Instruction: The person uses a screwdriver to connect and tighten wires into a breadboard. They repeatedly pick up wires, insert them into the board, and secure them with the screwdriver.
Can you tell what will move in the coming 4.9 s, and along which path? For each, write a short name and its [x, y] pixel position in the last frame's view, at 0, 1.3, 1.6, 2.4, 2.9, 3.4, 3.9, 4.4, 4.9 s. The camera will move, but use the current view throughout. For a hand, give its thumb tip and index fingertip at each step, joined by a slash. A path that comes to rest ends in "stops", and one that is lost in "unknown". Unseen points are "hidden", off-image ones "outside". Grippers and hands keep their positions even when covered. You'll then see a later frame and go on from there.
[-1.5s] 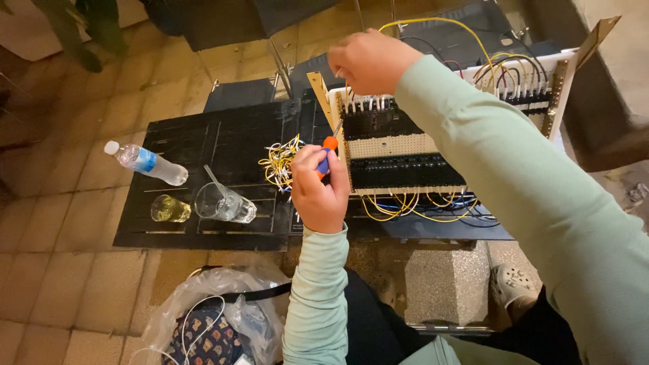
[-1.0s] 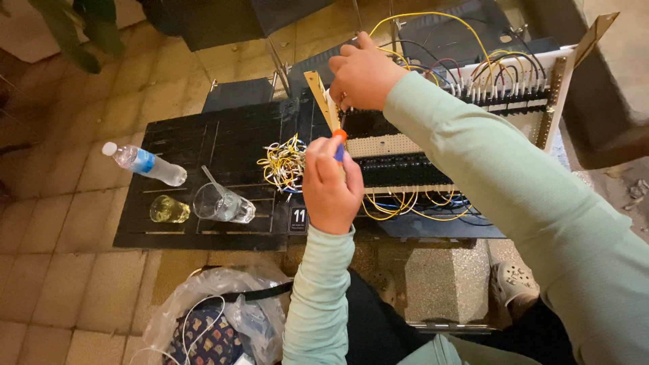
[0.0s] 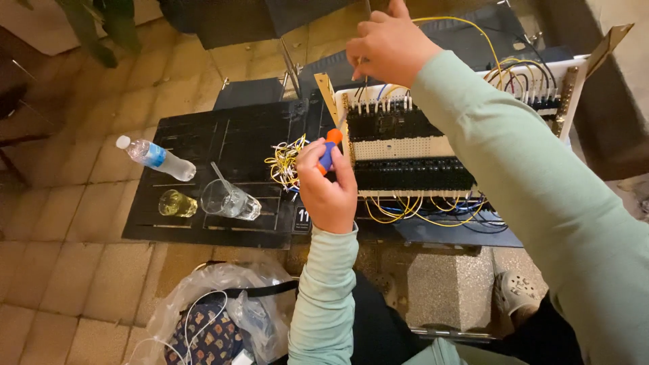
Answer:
orange and blue screwdriver: [331, 145] [331, 133] [337, 140] [340, 143] [348, 138] [346, 144] [352, 141] [355, 142] [348, 142]
long yellow wire: [458, 19] [461, 18] [388, 33] hidden hidden hidden hidden hidden hidden
left hand: [335, 153]/[321, 147] [336, 137]/[315, 127] [340, 148]/[331, 145] [343, 151]/[336, 151] [356, 142]/[343, 142] [352, 159]/[339, 144] [354, 154]/[344, 137] [366, 148]/[345, 132] [351, 153]/[342, 148]
right hand: [354, 76]/[362, 64] [369, 43]/[365, 39] outside [359, 105]/[359, 111] [357, 105]/[363, 112] [381, 37]/[380, 47] [368, 104]/[365, 110] [369, 102]/[367, 105] [422, 5]/[417, 3]

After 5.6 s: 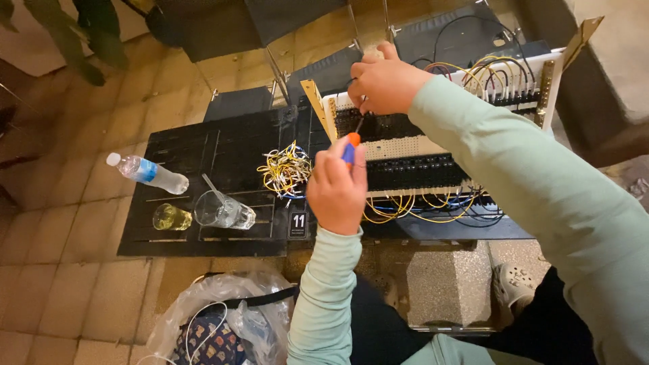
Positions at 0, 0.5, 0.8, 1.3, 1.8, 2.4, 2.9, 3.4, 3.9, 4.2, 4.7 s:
orange and blue screwdriver: [352, 144] [346, 147] [352, 144] [359, 147] [370, 138] [368, 142] [363, 144] [371, 136] [376, 136] [368, 140] [374, 139]
left hand: [362, 149]/[345, 141] [357, 151]/[335, 152] [358, 151]/[345, 152] [365, 152]/[353, 157] [372, 158]/[375, 143] [378, 152]/[374, 142] [368, 161]/[361, 151] [376, 155]/[379, 133] [375, 146]/[375, 127] [388, 148]/[354, 125] [378, 155]/[373, 146]
right hand: [362, 111]/[365, 110] [360, 100]/[365, 108] [376, 62]/[373, 65] [368, 111]/[364, 110] [363, 114]/[367, 106] [367, 105]/[369, 105] [378, 77]/[360, 80] [376, 109]/[375, 109] [373, 111]/[377, 108] [364, 96]/[370, 98] [390, 80]/[375, 86]

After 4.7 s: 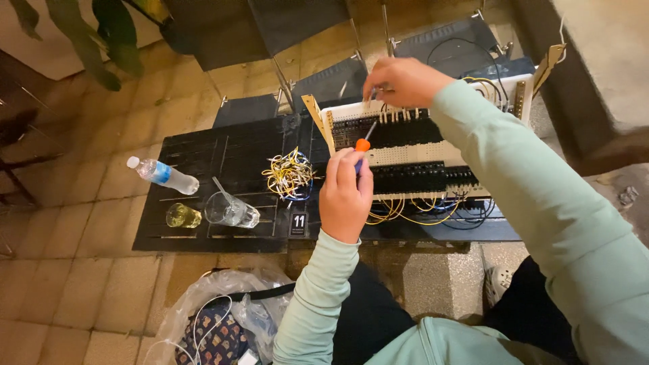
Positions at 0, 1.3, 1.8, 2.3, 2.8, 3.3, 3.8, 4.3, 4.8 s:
orange and blue screwdriver: [361, 150] [374, 140] [373, 145] [370, 149] [377, 150] [381, 147] [390, 154] [384, 149] [391, 153]
blue wire: hidden hidden [363, 105] [367, 96] [375, 92] stops
left hand: [365, 164]/[360, 156] [378, 150]/[372, 145] [381, 149]/[368, 146] [379, 155]/[368, 155] [383, 163]/[377, 159] [386, 160]/[391, 149] [389, 167]/[418, 142] [393, 160]/[386, 156] [389, 174]/[401, 165]
right hand: [380, 95]/[367, 101] [383, 110]/[379, 118] [387, 111]/[382, 119] [385, 101]/[381, 107] [383, 117]/[383, 116] [384, 117]/[385, 115] [388, 108]/[389, 116] [388, 102]/[385, 103] [399, 110]/[397, 108]

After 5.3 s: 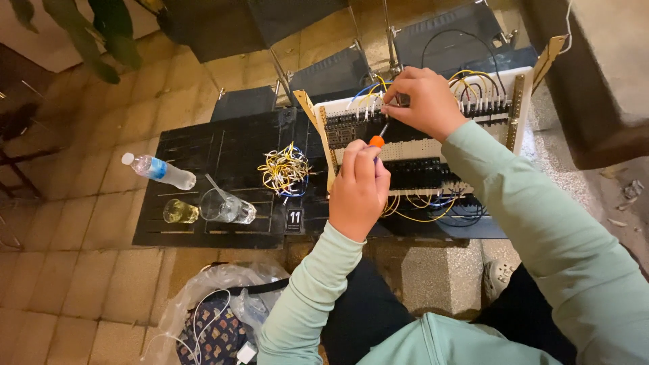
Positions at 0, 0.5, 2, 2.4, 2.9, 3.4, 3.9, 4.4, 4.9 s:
orange and blue screwdriver: [375, 145] [372, 145] [259, 227] [287, 200] [370, 152] [392, 147] [390, 146] [325, 222] [280, 273]
long yellow wire: hidden hidden hidden hidden hidden [371, 67] [371, 67] [330, 44] [290, 144]
short yellow wire: [376, 98] [376, 98] [307, 188] stops
left hand: [378, 163]/[375, 152] [373, 163]/[371, 152] [244, 249]/[244, 247] [282, 214]/[269, 208] [377, 166]/[367, 157] [405, 167]/[407, 150] [410, 160]/[399, 147] [330, 242]/[313, 233] [277, 296]/[262, 290]
right hand: [385, 109]/[386, 103] [386, 109]/[386, 105] [320, 200]/[322, 210] [352, 172]/[346, 167] [392, 106]/[396, 103] [390, 110]/[393, 105] [393, 107]/[395, 103] [334, 120]/[331, 125] [312, 184]/[319, 192]

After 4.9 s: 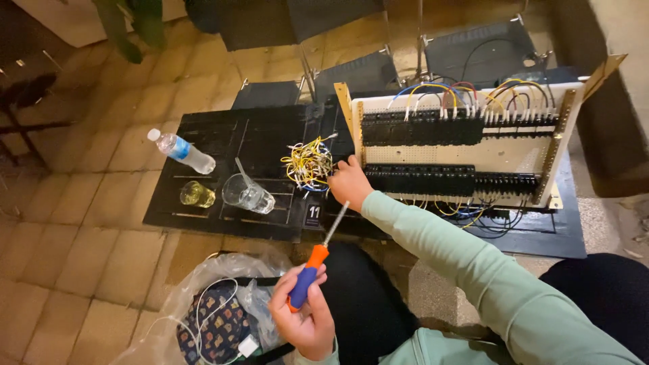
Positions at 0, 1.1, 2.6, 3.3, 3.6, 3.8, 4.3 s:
orange and blue screwdriver: [314, 263] [432, 143] [454, 139] [394, 276] [359, 256] [373, 205] [436, 148]
short black wire: [427, 94] [427, 94] [427, 95] [347, 184] [335, 189] stops
left hand: [311, 286]/[295, 278] [437, 162]/[437, 156] [464, 154]/[473, 122] [385, 295]/[375, 287] [353, 273]/[344, 268] [373, 221]/[363, 211] [440, 160]/[434, 158]
right hand: [337, 181]/[343, 190] [430, 106]/[433, 101] [435, 101]/[440, 96] [353, 177]/[359, 177] [337, 171]/[346, 172] [435, 95]/[434, 103] [440, 111]/[446, 110]

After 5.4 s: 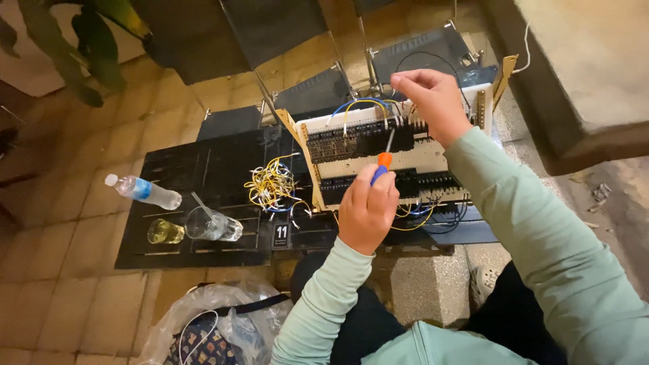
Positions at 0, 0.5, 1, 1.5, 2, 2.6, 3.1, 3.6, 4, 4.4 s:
orange and blue screwdriver: [383, 163] [356, 165] [376, 157] [386, 156] [372, 239] [297, 274] [373, 164] [386, 159] [388, 155] [394, 154]
medium yellow wire: [366, 100] [366, 100] [363, 102] [360, 97] [336, 109] [271, 159] [281, 162] stops
red wire: [396, 91] [411, 94] [385, 89] stops
left hand: [390, 181]/[391, 174] [360, 178]/[355, 170] [381, 173]/[385, 164] [415, 169]/[392, 155] [385, 264]/[371, 257] [291, 287]/[273, 285] [376, 177]/[366, 169] [392, 172]/[385, 163] [394, 168]/[390, 156] [408, 162]/[402, 156]
right hand: [394, 79]/[392, 80] [418, 77]/[423, 63] [387, 119]/[390, 120] [385, 124]/[389, 121] [373, 124]/[372, 127] [310, 182]/[310, 181] [394, 115]/[393, 112] stops

